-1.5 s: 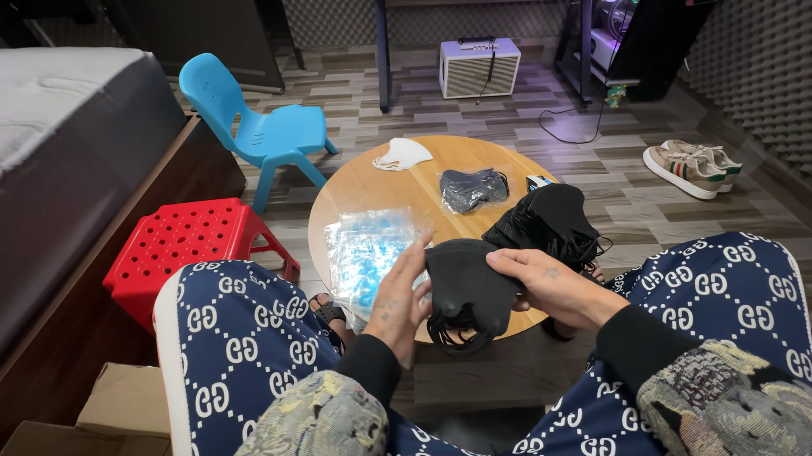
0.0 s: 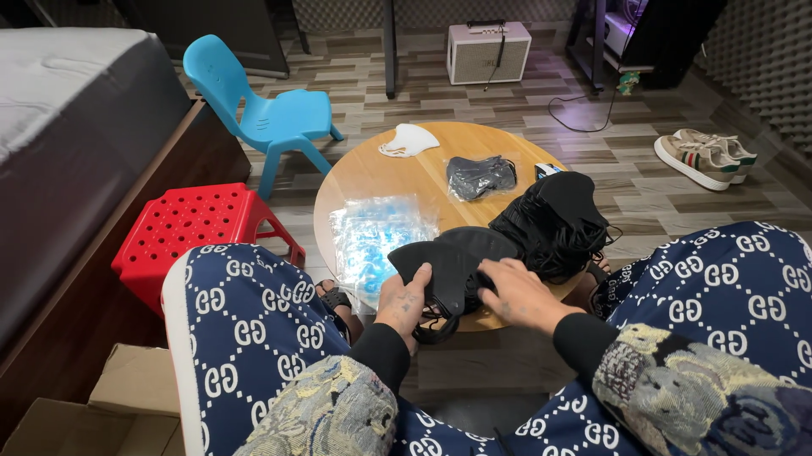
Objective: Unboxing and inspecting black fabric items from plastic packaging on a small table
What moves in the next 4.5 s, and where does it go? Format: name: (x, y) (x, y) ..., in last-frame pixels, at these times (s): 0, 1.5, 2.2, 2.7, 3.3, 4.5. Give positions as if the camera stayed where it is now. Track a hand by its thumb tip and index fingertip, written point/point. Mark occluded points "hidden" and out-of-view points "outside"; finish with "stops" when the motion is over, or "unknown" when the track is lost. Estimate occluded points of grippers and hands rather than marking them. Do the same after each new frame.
stack of black face masks: (434, 275) (432, 267) (465, 283) (475, 288) (477, 281) (439, 275)
black face mask: (480, 246) (521, 256) (474, 274) hidden hidden hidden
left hand: (435, 260)/(423, 275) (431, 255)/(421, 269) (451, 221)/(456, 255) (473, 250)/(470, 263) (438, 238)/(453, 232) (448, 261)/(426, 270)
right hand: (481, 291)/(479, 267) (544, 228)/(544, 226) (492, 255)/(500, 251) (490, 248)/(484, 260) (490, 248)/(476, 266) (487, 292)/(485, 272)

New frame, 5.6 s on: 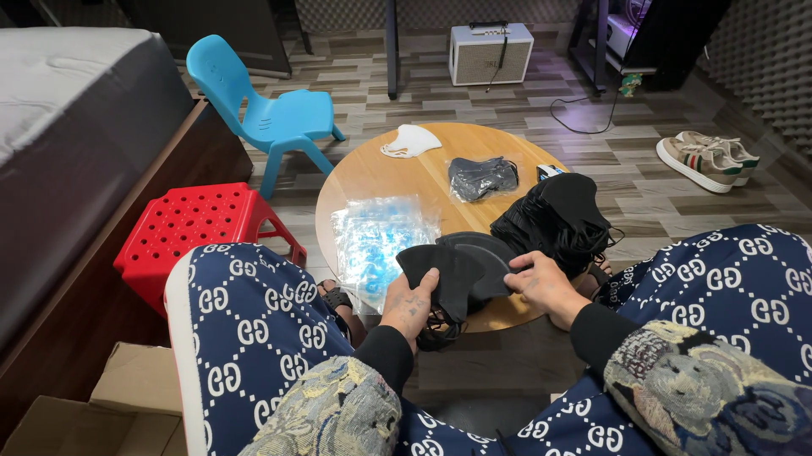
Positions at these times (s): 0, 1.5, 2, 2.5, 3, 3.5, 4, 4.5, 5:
stack of black face masks: (438, 279) (465, 281) (482, 283) (474, 285) (445, 275) (438, 275) stops
black face mask: hidden hidden hidden hidden hidden (486, 255) (486, 255) (489, 263) (522, 241)
left hand: (435, 265)/(422, 273) (474, 242)/(462, 258) (439, 239)/(453, 235) (438, 231)/(455, 238) (439, 265)/(435, 277) (434, 267)/(420, 278) (430, 272)/(414, 281) (430, 273)/(414, 281) (440, 260)/(426, 270)
right hand: (506, 278)/(513, 267) (491, 255)/(496, 248) (497, 253)/(486, 275) (488, 247)/(479, 266) (496, 243)/(490, 254) (493, 296)/(487, 271) (513, 290)/(506, 277) (508, 292)/(500, 287) (551, 232)/(550, 225)

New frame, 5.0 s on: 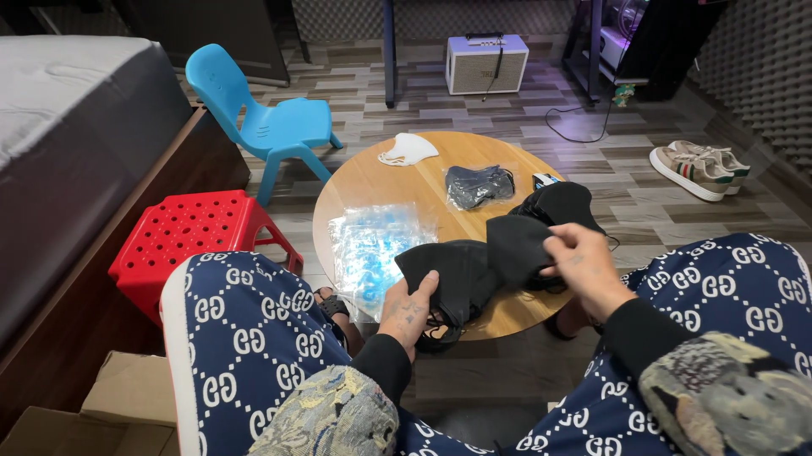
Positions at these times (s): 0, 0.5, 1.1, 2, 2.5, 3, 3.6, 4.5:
stack of black face masks: (438, 279) (449, 276) (464, 286) (481, 289) (471, 291) (456, 292) (436, 282) (435, 283)
black face mask: (520, 250) (467, 285) (471, 281) hidden hidden hidden hidden hidden
left hand: (439, 269)/(425, 279) (458, 267)/(452, 271) (467, 255)/(464, 269) (439, 244)/(449, 236) (431, 241)/(448, 242) (460, 278)/(456, 295) (437, 269)/(429, 282) (435, 272)/(418, 281)
right hand: (548, 240)/(547, 233) (498, 266)/(488, 264) (495, 261)/(501, 261) (490, 253)/(483, 276) (481, 252)/(482, 279) (482, 255)/(480, 276) (485, 306)/(483, 286) (508, 281)/(511, 275)

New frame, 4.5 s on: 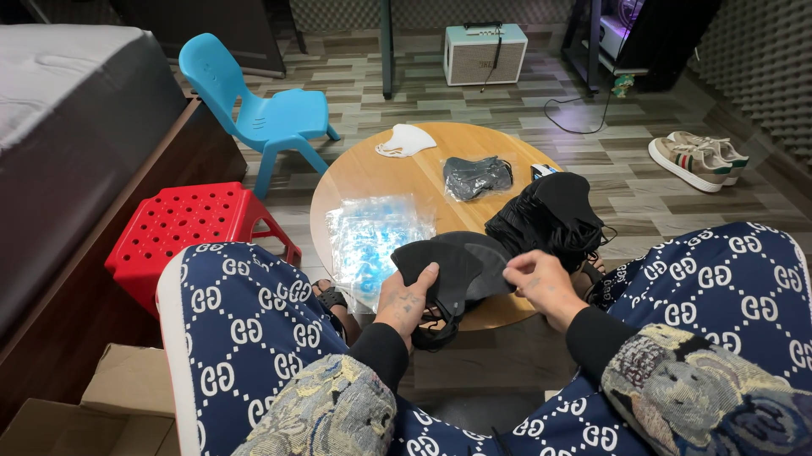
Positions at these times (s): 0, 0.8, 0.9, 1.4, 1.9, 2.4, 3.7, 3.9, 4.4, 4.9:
stack of black face masks: (434, 274) (452, 272) (453, 273) (464, 281) (470, 282) (476, 278) (443, 274) stops
black face mask: (485, 265) (466, 281) (467, 281) (471, 273) hidden hidden hidden hidden hidden hidden
left hand: (433, 263)/(417, 272) (459, 268)/(454, 269) (459, 270)/(456, 270) (463, 241)/(463, 265) (472, 248)/(466, 261) (443, 236)/(449, 224) (447, 267)/(438, 280) stops
right hand: (507, 271)/(510, 266) (489, 258)/(482, 253) (488, 257)/(487, 253) (492, 254)/(496, 251) (483, 251)/(481, 258) (493, 246)/(487, 269) (498, 270)/(495, 257) (491, 290)/(490, 267) (490, 289)/(489, 285) (503, 270)/(510, 259)

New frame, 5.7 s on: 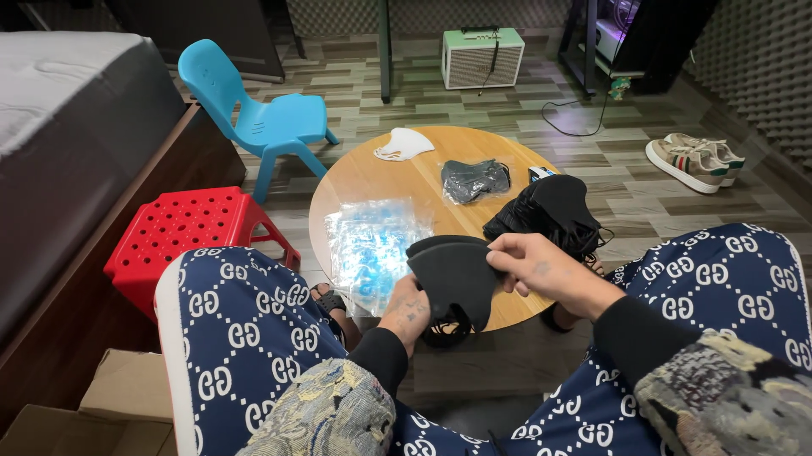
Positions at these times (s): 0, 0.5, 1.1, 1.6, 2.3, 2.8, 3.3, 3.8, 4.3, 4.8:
stack of black face masks: (447, 275) (455, 280) (467, 284) (481, 287) (484, 275) (498, 279) (493, 282) (496, 282) (502, 276) (509, 280)
clear plastic bag: (376, 250) (376, 250) (376, 250) (376, 250) (376, 250) (376, 250) (376, 250) (383, 251) (428, 244) (450, 271)
left hand: (459, 271)/(452, 276) (468, 263)/(459, 269) (475, 256)/(471, 273) (440, 241)/(452, 237) (457, 266)/(446, 264) (380, 271)/(363, 272) (362, 284)/(337, 289) (379, 271)/(372, 268) (431, 251)/(418, 230) (435, 238)/(429, 243)
right hand: (490, 258)/(485, 265) (495, 263)/(497, 261) (483, 253)/(479, 257) (490, 250)/(474, 268) (480, 242)/(482, 244) (486, 256)/(499, 258) (489, 260)/(496, 261) (484, 255)/(502, 262) (505, 252)/(499, 258) (502, 265)/(502, 261)

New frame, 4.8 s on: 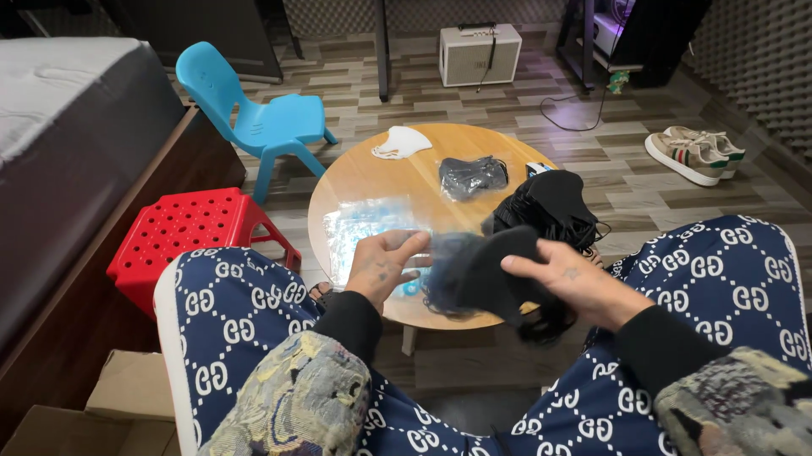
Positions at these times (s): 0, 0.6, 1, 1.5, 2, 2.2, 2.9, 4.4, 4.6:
stack of black face masks: (505, 276) (523, 222) (505, 245) (486, 273) (484, 249) (483, 245) (475, 218) hidden hidden
clear plastic bag: (441, 266) (457, 272) (463, 283) (468, 278) (472, 253) (474, 248) (469, 212) hidden hidden
left hand: (431, 235)/(425, 240) (462, 249)/(459, 242) (481, 252)/(472, 243) (491, 237)/(470, 183) (471, 250)/(452, 235) (475, 241)/(457, 235) (474, 213)/(455, 215) (460, 255)/(450, 252) (460, 255)/(452, 254)
right hand: (497, 261)/(498, 257) (510, 212)/(504, 207) (501, 248)/(494, 237) (496, 263)/(511, 265) (496, 246)/(486, 244) (484, 237)/(478, 238) (499, 255)/(502, 261) unknown

